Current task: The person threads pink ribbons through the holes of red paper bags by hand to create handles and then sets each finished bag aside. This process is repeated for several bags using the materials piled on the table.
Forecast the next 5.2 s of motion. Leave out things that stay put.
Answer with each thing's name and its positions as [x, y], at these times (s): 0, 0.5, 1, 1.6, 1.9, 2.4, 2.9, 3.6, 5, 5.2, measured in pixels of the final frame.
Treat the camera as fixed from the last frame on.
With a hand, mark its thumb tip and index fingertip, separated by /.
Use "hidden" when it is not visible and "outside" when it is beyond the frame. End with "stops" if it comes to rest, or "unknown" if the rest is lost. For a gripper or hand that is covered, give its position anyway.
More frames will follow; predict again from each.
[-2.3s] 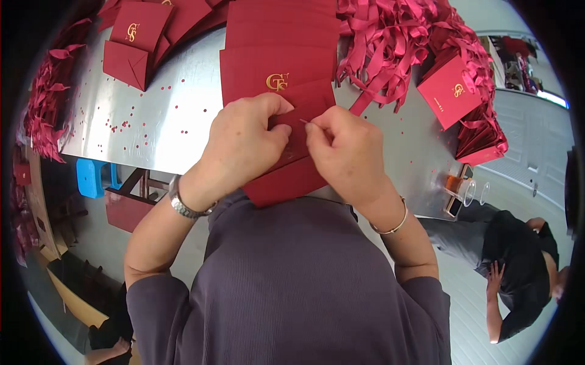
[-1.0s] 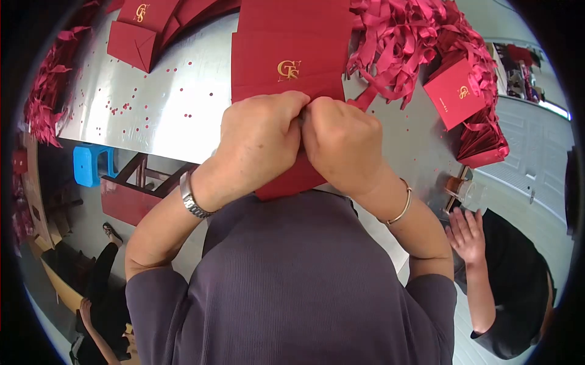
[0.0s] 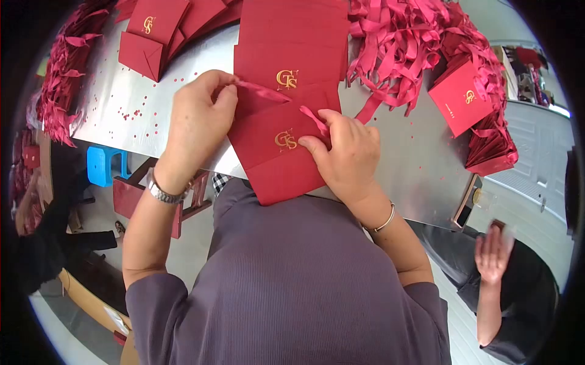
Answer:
red paper bag with gold logo: [285, 148] [286, 156] [298, 142] [301, 141] [296, 147] [275, 153] [266, 160] [267, 163] [278, 160] [282, 155]
pink satin ribbon: [306, 111] [362, 109] [366, 154] [362, 146] [329, 118] [322, 115] [314, 114] [313, 117] [304, 110] [301, 108]
left hand: [232, 88]/[234, 84] [229, 137]/[227, 128] [250, 134]/[248, 111] [246, 122]/[240, 111] [252, 130]/[250, 120] [254, 136]/[254, 124] [251, 140]/[248, 133] [241, 141]/[244, 128] [251, 143]/[256, 139] [250, 140]/[254, 137]
right hand: [304, 140]/[322, 116] [312, 146]/[324, 136] [388, 197]/[393, 175] [426, 233]/[429, 209] [326, 173]/[331, 165] [275, 138]/[284, 142] [269, 139]/[283, 149] [266, 142]/[278, 147] [261, 157]/[283, 161] [269, 164]/[285, 161]

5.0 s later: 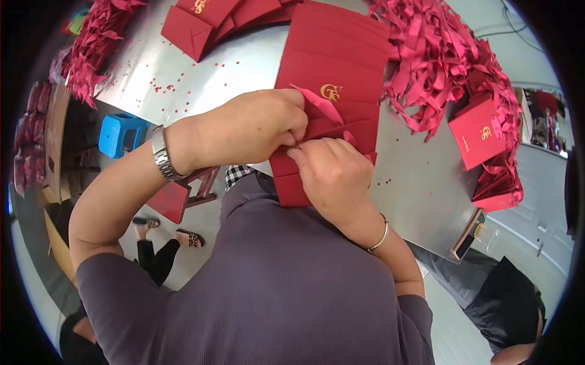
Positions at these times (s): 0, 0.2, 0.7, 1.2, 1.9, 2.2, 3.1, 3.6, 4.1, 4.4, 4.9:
red paper bag with gold logo: [306, 160] [311, 155] [311, 157] [309, 155] [310, 151] [317, 147] [404, 178] [418, 201] [349, 145] [357, 157] [346, 155]
pink satin ribbon: [336, 119] [335, 116] [311, 157] [314, 135] [309, 122] [304, 122] [378, 148] [418, 136] [356, 89] [357, 95] [364, 97]
pink satin ribbon: hidden hidden hidden hidden hidden hidden hidden hidden [411, 112] [409, 116] [459, 173]
left hand: [284, 138]/[290, 136] [284, 135]/[289, 133] [269, 124]/[275, 120] [261, 69]/[281, 51] [265, 48]/[273, 31] [264, 125]/[264, 115] [351, 124]/[357, 107] [354, 157]/[366, 143] [310, 117]/[329, 96] [350, 132]/[358, 115] [347, 129]/[352, 117]
right hand: [290, 154]/[311, 161] [296, 162]/[313, 162] [327, 189]/[339, 164] [327, 184]/[341, 146] [328, 187]/[337, 155] [330, 189]/[340, 160] [430, 169]/[430, 144] [437, 159]/[422, 150] [386, 135]/[396, 133] [400, 141]/[412, 136] [473, 192]/[470, 182]

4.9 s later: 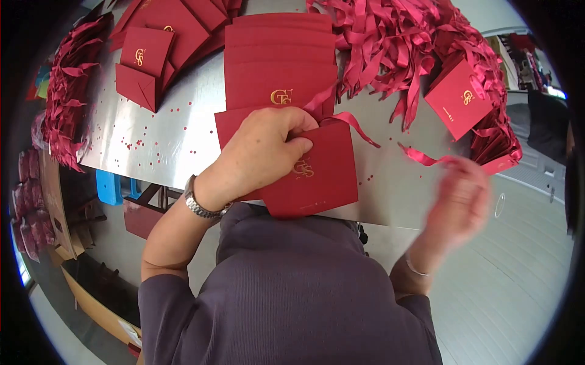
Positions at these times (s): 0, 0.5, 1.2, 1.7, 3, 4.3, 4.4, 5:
red paper bag with gold logo: [311, 171] [300, 175] [301, 175] [297, 175] [288, 169] [287, 164] [291, 166] [293, 179]
pink satin ribbon: [320, 100] [329, 116] [324, 109] [320, 108] [296, 89] [243, 106] [253, 106] [277, 109]
pink satin ribbon: [437, 161] [389, 176] [318, 138] [382, 151] [313, 143] [331, 162] [343, 174] [312, 166]
left hand: [306, 144]/[309, 129] [299, 142]/[305, 133] [296, 146]/[304, 134] [297, 143]/[304, 129] [271, 127]/[276, 120] [244, 152]/[240, 137] [251, 149]/[249, 134] [259, 158]/[264, 142]
right hand: [457, 179]/[453, 167] [318, 146]/[327, 148] [318, 144]/[329, 147] [314, 145]/[325, 151] [316, 168]/[342, 165] [365, 223]/[360, 187] [387, 250]/[377, 221] [310, 218]/[312, 206]

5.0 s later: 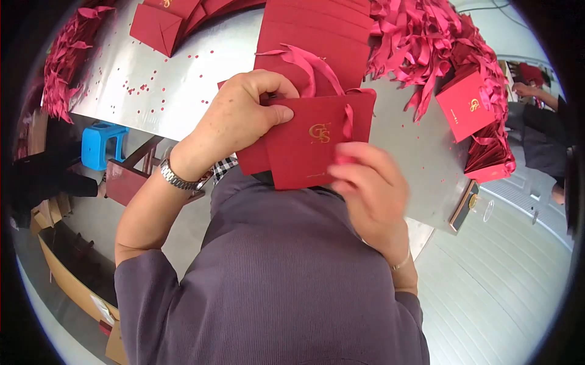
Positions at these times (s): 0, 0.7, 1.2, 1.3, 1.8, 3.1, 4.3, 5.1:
red paper bag with gold logo: [315, 141] [294, 138] [286, 140] [282, 140] [272, 147] [281, 151] stops
pink satin ribbon: [305, 73] [302, 73] [303, 75] [301, 74] [295, 76] [295, 69] [299, 78] [294, 77]
pink satin ribbon: [347, 126] [333, 104] [328, 104] [326, 103] [317, 103] [301, 76] [315, 102] [324, 111]
left hand: [283, 115]/[291, 99] [277, 117]/[282, 103] [274, 117]/[281, 103] [274, 116]/[282, 102] [274, 117]/[278, 112] [276, 112]/[281, 104] [278, 107]/[287, 102] [274, 107]/[275, 103]
right hand: [334, 181]/[340, 167] [305, 132]/[311, 126] [297, 123]/[302, 122] [297, 120]/[301, 120] [292, 119]/[298, 122] [294, 119]/[296, 97] [288, 123]/[299, 114] [282, 129]/[290, 108]

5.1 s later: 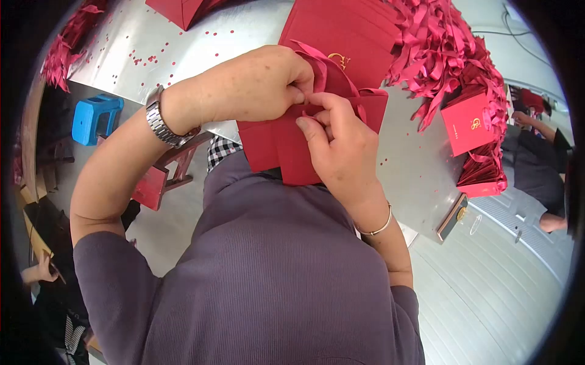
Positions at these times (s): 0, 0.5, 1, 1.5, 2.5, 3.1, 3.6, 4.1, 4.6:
red paper bag with gold logo: [302, 144] [301, 144] [318, 133] [316, 132] [324, 133] [466, 132] stops
pink satin ribbon: [320, 71] [321, 74] [360, 82] [366, 83] [377, 92] hidden hidden hidden hidden
pink satin ribbon: [360, 111] [360, 112] [334, 151] [329, 113] [339, 102] [488, 135] [484, 129] stops
red paper bag with gold logo: [260, 146] [260, 146] [260, 146] [260, 146] [270, 135] [306, 116] [313, 119] [324, 132] [310, 130]
pink satin ribbon: hidden hidden hidden hidden hidden hidden [411, 62] [397, 75] [388, 111]
left hand: [294, 97]/[295, 94] [303, 104]/[302, 98] [289, 76]/[291, 74] [318, 57]/[342, 48] [270, 118]/[273, 87] [280, 110]/[289, 67] [292, 101]/[301, 62] [318, 104]/[319, 90] [315, 103]/[317, 92]
right hand: [300, 122]/[313, 102] [302, 122]/[315, 105] [321, 165]/[371, 124] [324, 166]/[359, 122] [358, 158]/[391, 132] [465, 156]/[478, 157] [397, 90]/[394, 81] [390, 102]/[388, 97] [353, 130]/[359, 125]

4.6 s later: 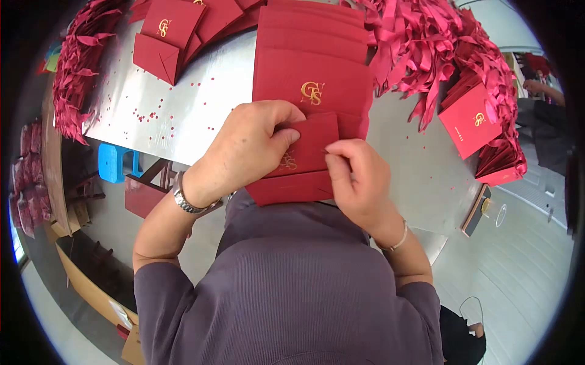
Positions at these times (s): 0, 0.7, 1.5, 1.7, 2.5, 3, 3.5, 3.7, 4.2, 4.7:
red paper bag with gold logo: [294, 160] [290, 169] [290, 174] [283, 179] [281, 172] [284, 173] [288, 174] [288, 178] [275, 176] [277, 169]
pink satin ribbon: [364, 126] [300, 136] [292, 132] [289, 135] [289, 134] [292, 135] [295, 134] [292, 135] [299, 146] [296, 137]
left hand: [292, 135]/[293, 123] [284, 139]/[291, 124] [281, 138]/[286, 126] [280, 138]/[283, 125] [272, 135]/[275, 121] [273, 139]/[275, 134] [274, 144]/[274, 144] [278, 148]/[283, 134] [276, 132]/[279, 127] [240, 134]/[238, 122]
right hand: [332, 153]/[336, 148] [303, 142]/[308, 141] [297, 133]/[302, 133] [296, 141]/[297, 138] [292, 141]/[302, 142] [293, 136]/[302, 141] [294, 142]/[298, 148] [292, 140]/[304, 144] [287, 151]/[301, 147] [300, 154]/[312, 146]

